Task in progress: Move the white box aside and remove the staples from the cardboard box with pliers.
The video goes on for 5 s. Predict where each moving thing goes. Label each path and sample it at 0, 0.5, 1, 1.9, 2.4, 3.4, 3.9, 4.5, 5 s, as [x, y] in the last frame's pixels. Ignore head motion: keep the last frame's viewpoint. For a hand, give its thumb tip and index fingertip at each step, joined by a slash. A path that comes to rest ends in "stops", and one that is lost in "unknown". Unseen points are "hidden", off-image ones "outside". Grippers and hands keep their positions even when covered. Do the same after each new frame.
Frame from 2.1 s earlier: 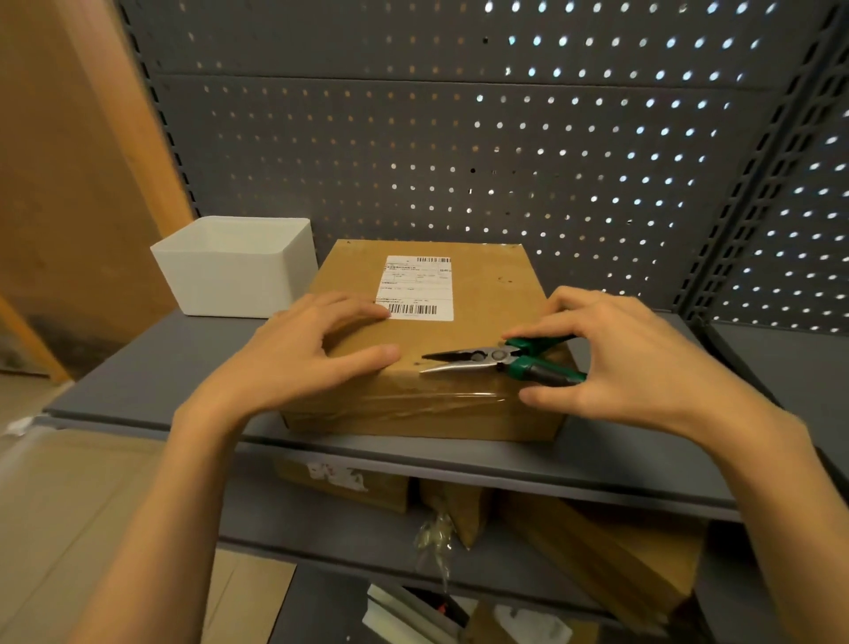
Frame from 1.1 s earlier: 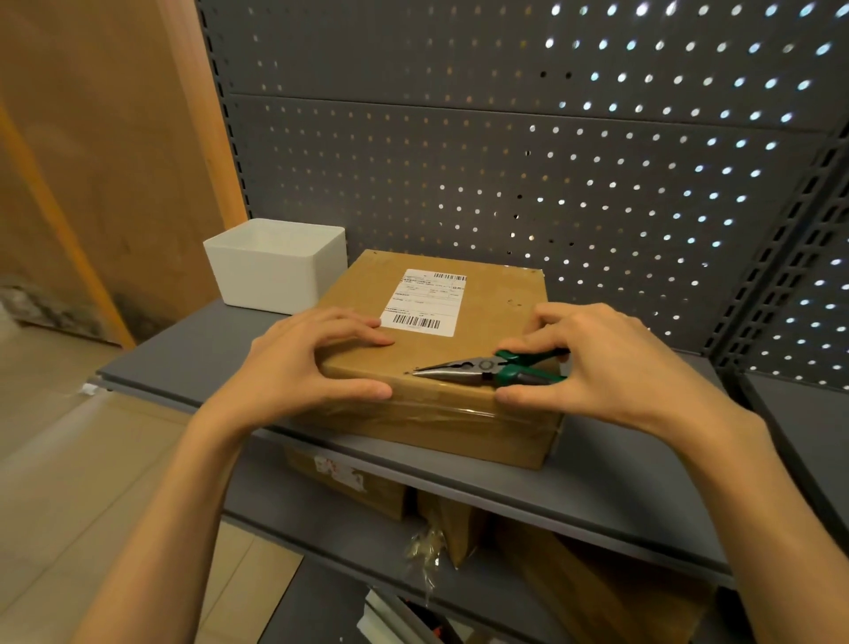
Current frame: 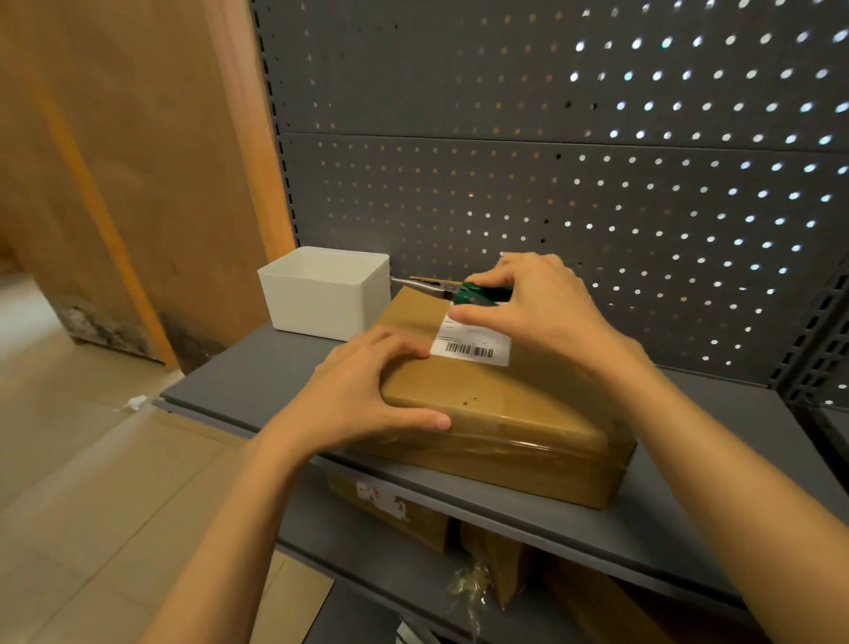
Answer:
green-handled pliers: [458, 289] [377, 267] [375, 271] [631, 299] [642, 348] [630, 347] [631, 346] [628, 333] [570, 299]
left hand: [452, 420]/[440, 351] [416, 351]/[381, 353] [413, 349]/[380, 351] [562, 339]/[521, 314] [565, 346]/[531, 318] [564, 346]/[532, 316] [566, 346]/[533, 315] [566, 346]/[533, 313] [517, 339]/[491, 314]
right hand: [445, 305]/[454, 281] [372, 277]/[391, 276] [368, 285]/[391, 284] [632, 315]/[637, 320] [650, 357]/[652, 316] [637, 352]/[644, 334] [639, 357]/[645, 337] [640, 350]/[634, 323] [584, 322]/[570, 298]

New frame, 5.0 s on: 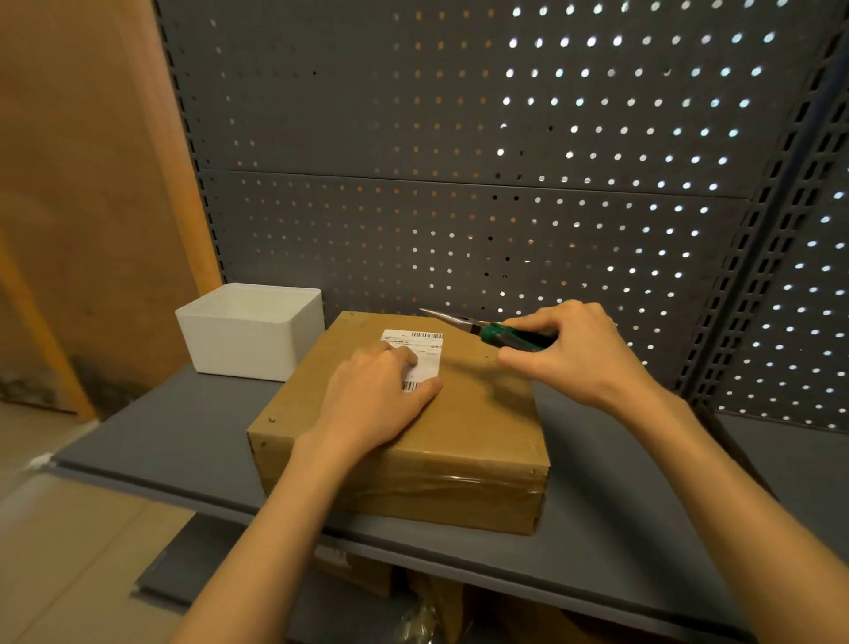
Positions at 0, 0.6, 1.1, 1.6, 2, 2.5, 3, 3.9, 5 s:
green-handled pliers: [486, 331] [305, 291] [285, 298] [438, 314] [563, 352] [554, 371] [551, 373] [541, 377] [527, 349]
left hand: [442, 371]/[419, 347] [342, 370]/[320, 347] [338, 369]/[321, 347] [413, 360]/[398, 338] [490, 362]/[486, 344] [491, 365]/[488, 349] [491, 365]/[484, 351] [490, 367]/[485, 351] [471, 362]/[461, 349]
right hand: [498, 353]/[486, 329] [326, 305]/[337, 301] [298, 306]/[321, 297] [439, 322]/[455, 309] [568, 366]/[568, 331] [558, 382]/[552, 344] [558, 384]/[552, 348] [547, 386]/[553, 369] [533, 368]/[523, 347]

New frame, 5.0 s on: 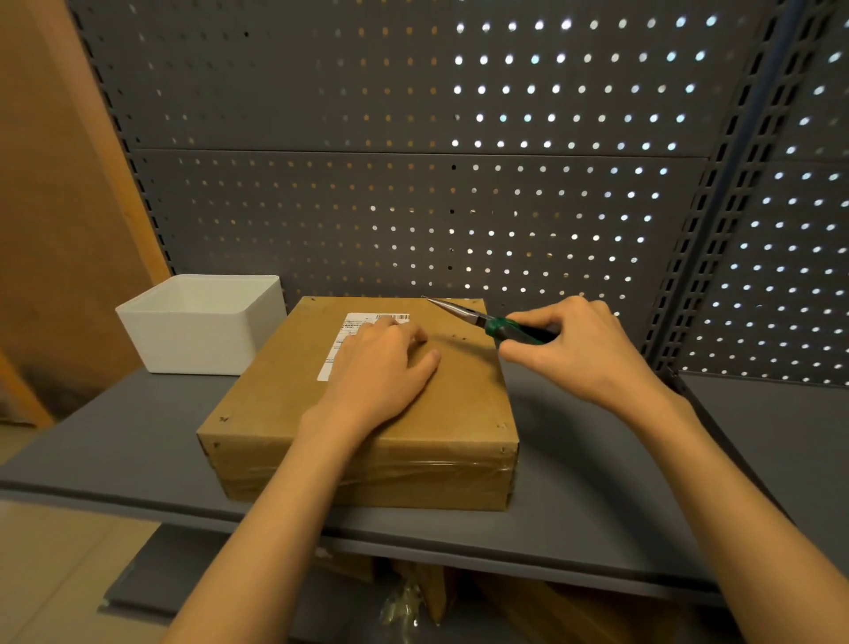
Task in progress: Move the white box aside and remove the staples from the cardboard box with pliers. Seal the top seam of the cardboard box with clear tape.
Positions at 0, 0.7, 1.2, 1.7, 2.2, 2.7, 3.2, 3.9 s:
green-handled pliers: [492, 324] [257, 275] [241, 288] [266, 274] [513, 289] [561, 378] [567, 413] [567, 413]
cardboard box with shipping label: [371, 393] [371, 393] [371, 393] [371, 393] [371, 393] [371, 393] [371, 395] [373, 319]
left hand: [439, 342]/[429, 328] [286, 343]/[258, 367] [287, 340]/[264, 360] [286, 345]/[263, 364] [292, 344]/[270, 361] [292, 343]/[270, 357] [292, 350]/[291, 377] [254, 356]/[258, 293]
right hand: [501, 343]/[490, 322] [283, 289]/[302, 278] [272, 302]/[282, 289] [299, 291]/[303, 269] [515, 303]/[525, 276] [552, 388]/[575, 366] [489, 337]/[483, 359] [495, 363]/[533, 284]

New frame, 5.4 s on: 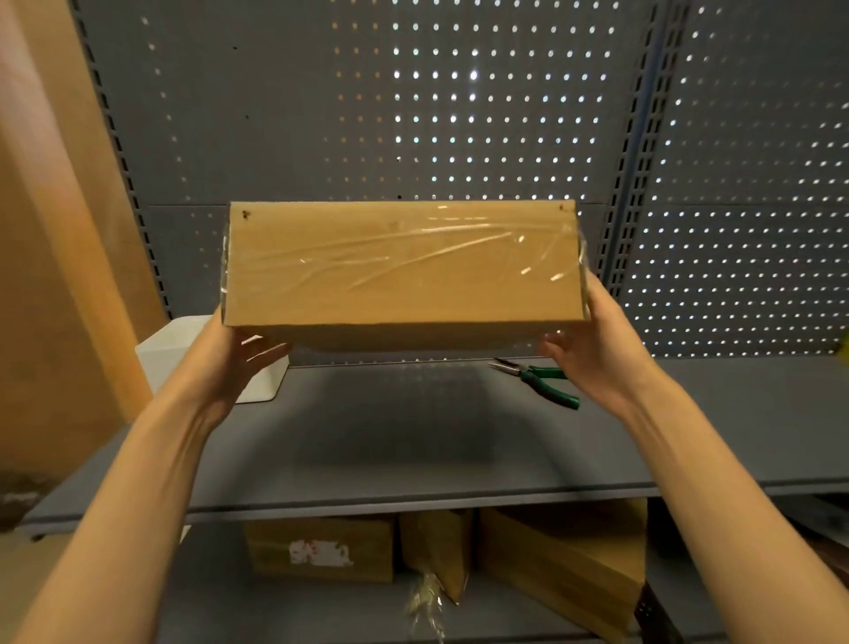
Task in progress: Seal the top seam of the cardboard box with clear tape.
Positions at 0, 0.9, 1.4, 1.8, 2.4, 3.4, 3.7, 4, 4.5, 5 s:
cardboard box with shipping label: [405, 272] [418, 371] [412, 397] [408, 397] [406, 403] stops
left hand: [261, 291]/[284, 283] [303, 349]/[330, 359] [314, 370]/[332, 384] [317, 370]/[328, 387] [448, 299]/[440, 291] outside outside outside outside outside
right hand: [555, 263]/[528, 287] [535, 338]/[507, 349] [508, 361]/[490, 375] [503, 363]/[487, 367] [596, 327]/[613, 312] outside outside outside outside outside

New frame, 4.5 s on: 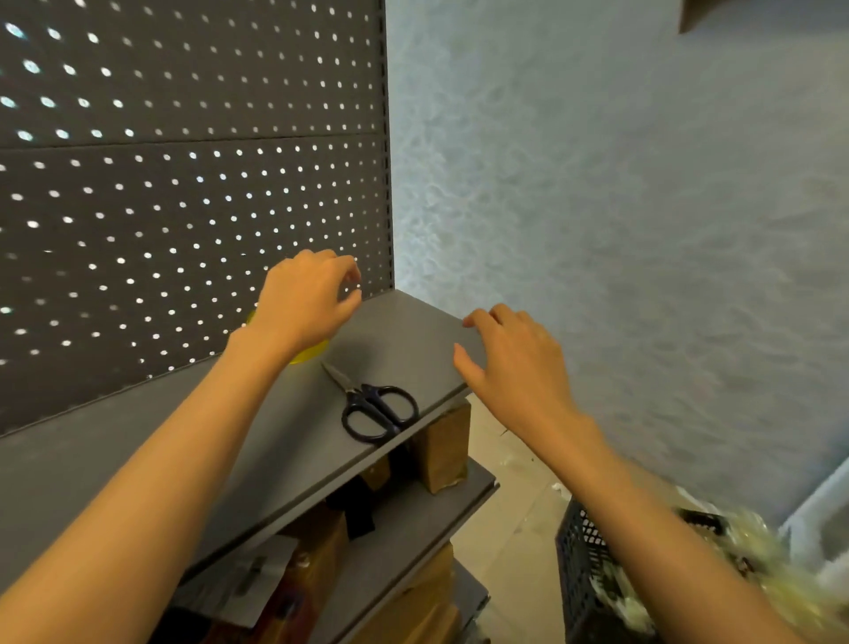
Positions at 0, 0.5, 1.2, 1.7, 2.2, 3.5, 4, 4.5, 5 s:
yellowish roll of clear tape: [300, 345] [294, 332] [275, 336] [136, 309] outside hidden hidden hidden hidden
black-handled scissors: [367, 404] [360, 397] [365, 381] [344, 355] [108, 502] hidden hidden hidden hidden
left hand: [359, 282]/[356, 274] [313, 334]/[294, 315] [304, 335]/[291, 324] [202, 304]/[178, 294] outside unknown
right hand: [455, 338]/[463, 318] [358, 408]/[375, 389] [384, 386]/[387, 378] [354, 358]/[370, 357] [135, 498]/[155, 488] unknown

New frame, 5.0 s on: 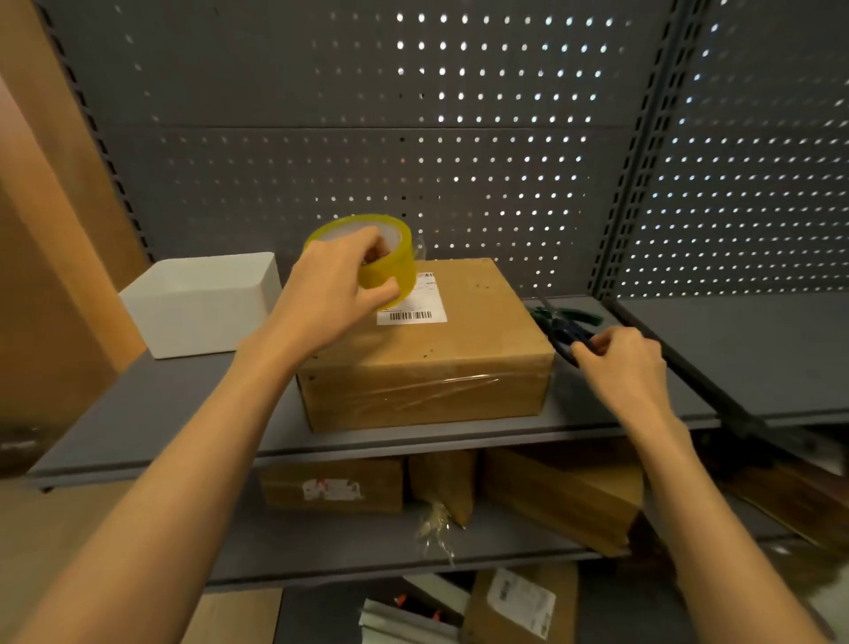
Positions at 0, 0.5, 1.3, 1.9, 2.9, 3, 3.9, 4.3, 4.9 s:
yellowish roll of clear tape: [362, 260] [384, 268] [413, 275] [414, 287] [362, 340] [365, 351] [329, 465] [298, 470] [321, 464]
black-handled scissors: [564, 332] [568, 371] [583, 382] stops
left hand: [399, 278]/[386, 261] [413, 276]/[401, 261] [417, 254]/[414, 250] [428, 270]/[420, 264] [383, 277]/[396, 292] [379, 289]/[395, 305] [339, 391]/[356, 405] [318, 394]/[337, 416] [326, 391]/[351, 418]
right hand: [574, 340]/[584, 356] [574, 377]/[593, 381] [436, 205]/[425, 177] [431, 225]/[422, 224] [386, 192]/[383, 196] [382, 197]/[377, 201] [307, 318]/[303, 317] [283, 310]/[278, 311] [307, 313]/[305, 318]

